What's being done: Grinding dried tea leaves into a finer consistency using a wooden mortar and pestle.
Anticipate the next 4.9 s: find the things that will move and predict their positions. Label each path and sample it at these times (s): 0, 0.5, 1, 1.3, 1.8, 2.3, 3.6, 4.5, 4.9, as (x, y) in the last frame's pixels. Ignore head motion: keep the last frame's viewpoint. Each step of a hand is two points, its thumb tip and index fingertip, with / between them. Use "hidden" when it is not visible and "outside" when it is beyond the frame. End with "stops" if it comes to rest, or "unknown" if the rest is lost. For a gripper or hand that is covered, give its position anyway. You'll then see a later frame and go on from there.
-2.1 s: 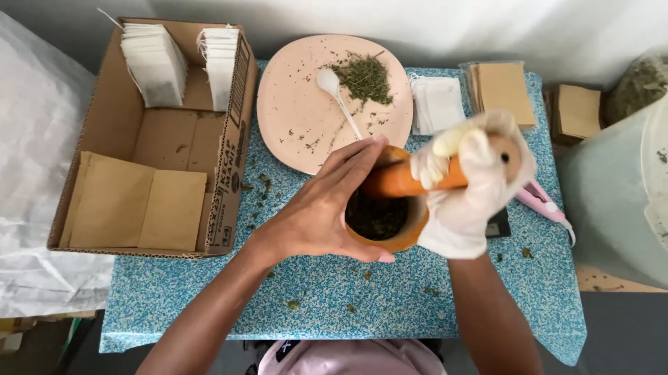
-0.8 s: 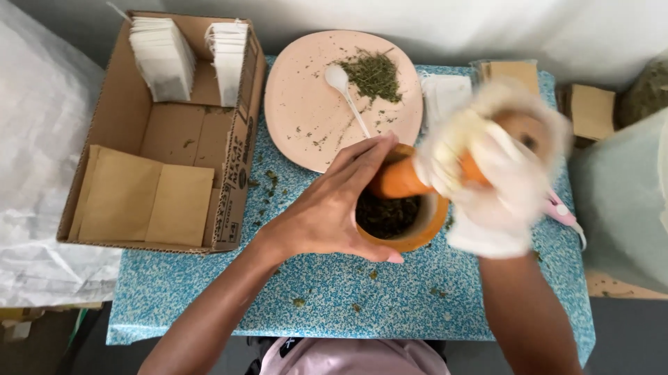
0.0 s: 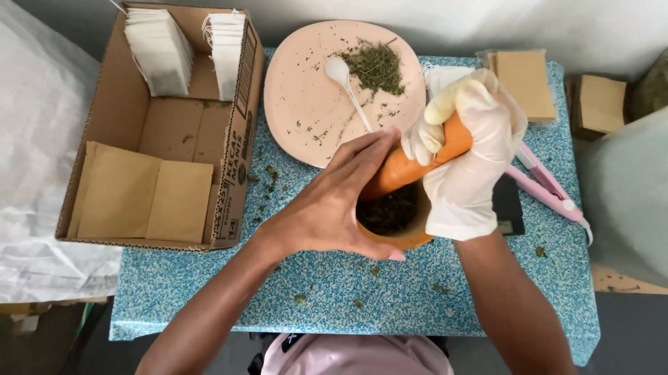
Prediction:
wooden pestle: (428, 154) (448, 181) (418, 163) (466, 188) (442, 153) (455, 215) (454, 166) (436, 188) (427, 179)
right hand: (460, 93)/(440, 122) (450, 139)/(454, 147) (452, 84)/(439, 113) (469, 142)/(462, 158) (464, 97)/(448, 111) (445, 204)/(440, 209) (480, 120)/(462, 136) (414, 167)/(417, 183) (424, 147)/(419, 153)

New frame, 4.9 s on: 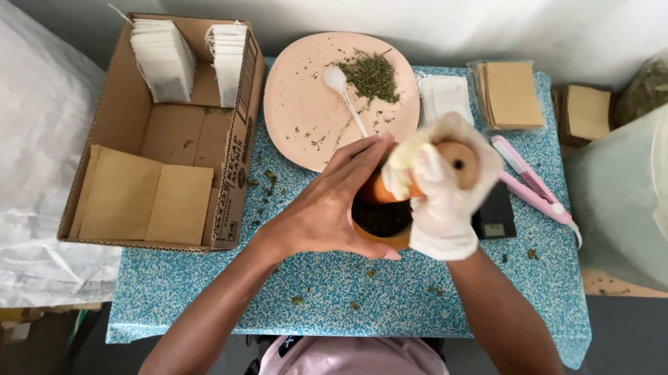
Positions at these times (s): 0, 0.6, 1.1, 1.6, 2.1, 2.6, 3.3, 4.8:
wooden pestle: (420, 177) (423, 163) (460, 166) (425, 169) (418, 191) (466, 201) (435, 198) (428, 190)
right hand: (416, 146)/(412, 153) (468, 107)/(448, 129) (467, 112)/(451, 143) (430, 133)/(430, 134) (399, 172)/(397, 184) (465, 185)/(440, 199) (453, 174)/(424, 183) (422, 184)/(417, 193)

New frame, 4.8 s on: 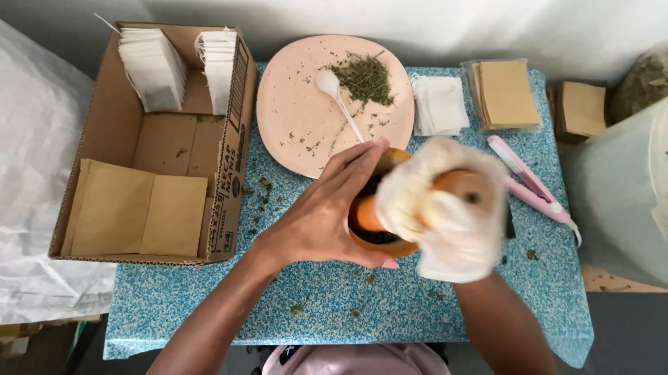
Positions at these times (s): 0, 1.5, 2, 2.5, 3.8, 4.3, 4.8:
wooden pestle: (422, 204) (464, 206) (437, 186) (461, 198) (431, 190) (449, 178) (427, 172)
right hand: (415, 198)/(411, 206) (456, 180)/(439, 193) (466, 154)/(444, 166) (502, 183)/(489, 176) (414, 165)/(420, 183) (452, 140)/(444, 145) (419, 129)/(412, 138)

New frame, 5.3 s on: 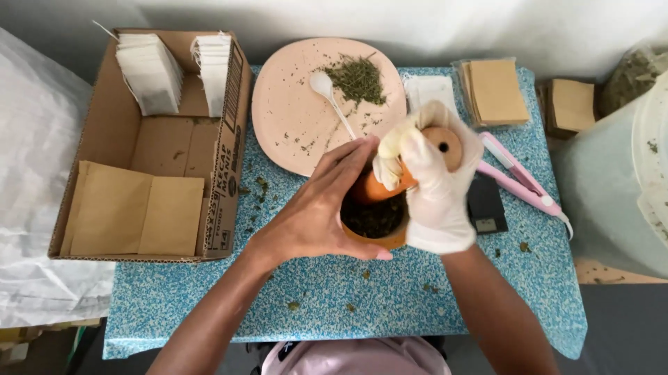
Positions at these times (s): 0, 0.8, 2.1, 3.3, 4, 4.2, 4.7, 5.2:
wooden pestle: (407, 169) (417, 185) (424, 166) (426, 169) (401, 177) (396, 171) (410, 166) (423, 191)
left hand: (385, 261)/(369, 141) (399, 259)/(367, 141) (377, 262)/(361, 142) stops
right hand: (402, 134)/(399, 149) (394, 149)/(401, 169) (418, 125)/(417, 134) (402, 137)/(399, 157) (388, 147)/(388, 158) (386, 133)/(380, 152) (379, 139)/(385, 152) (406, 165)/(399, 184)

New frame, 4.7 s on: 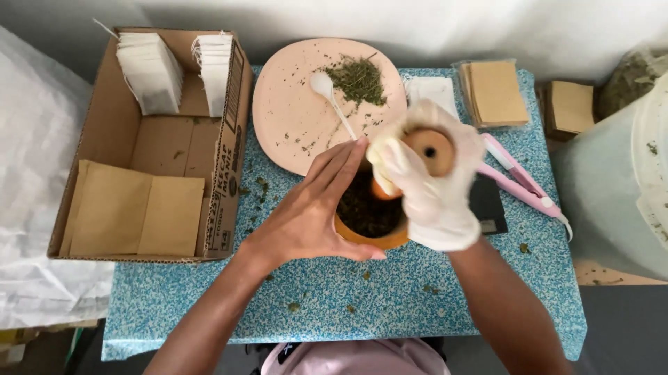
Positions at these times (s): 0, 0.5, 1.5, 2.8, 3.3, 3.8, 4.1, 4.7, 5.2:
wooden pestle: (411, 167) (425, 191) (407, 185) (396, 160) (419, 167) (398, 171) (380, 193) (422, 203) (415, 169)
right hand: (381, 139)/(386, 152) (408, 165)/(400, 185) (377, 168)/(375, 188) (417, 91)/(400, 126) (407, 142)/(401, 152) (408, 102)/(400, 151) (341, 207)/(356, 217) (402, 200)/(396, 208) (436, 122)/(417, 139)

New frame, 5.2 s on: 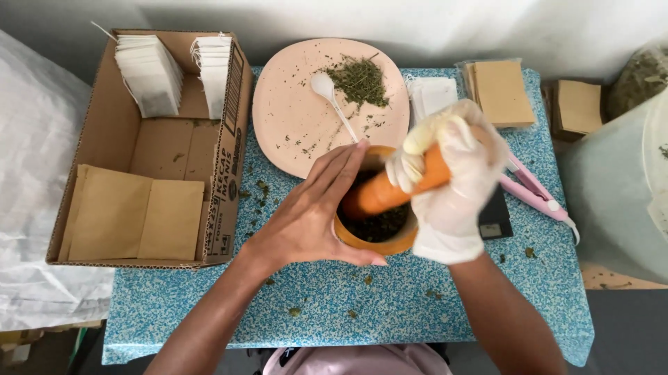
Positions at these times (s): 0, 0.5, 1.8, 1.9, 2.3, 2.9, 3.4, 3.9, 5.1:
wooden pestle: (417, 175) (435, 165) (413, 169) (416, 170) (430, 182) (423, 173) (421, 180) (450, 183) (400, 180)
right hand: (439, 127)/(420, 144) (457, 124)/(432, 135) (406, 139)/(407, 173) (401, 153)/(399, 176) (410, 171)/(409, 202) (406, 147)/(399, 161) (418, 144)/(406, 159) (463, 152)/(430, 165) (400, 143)/(398, 164)

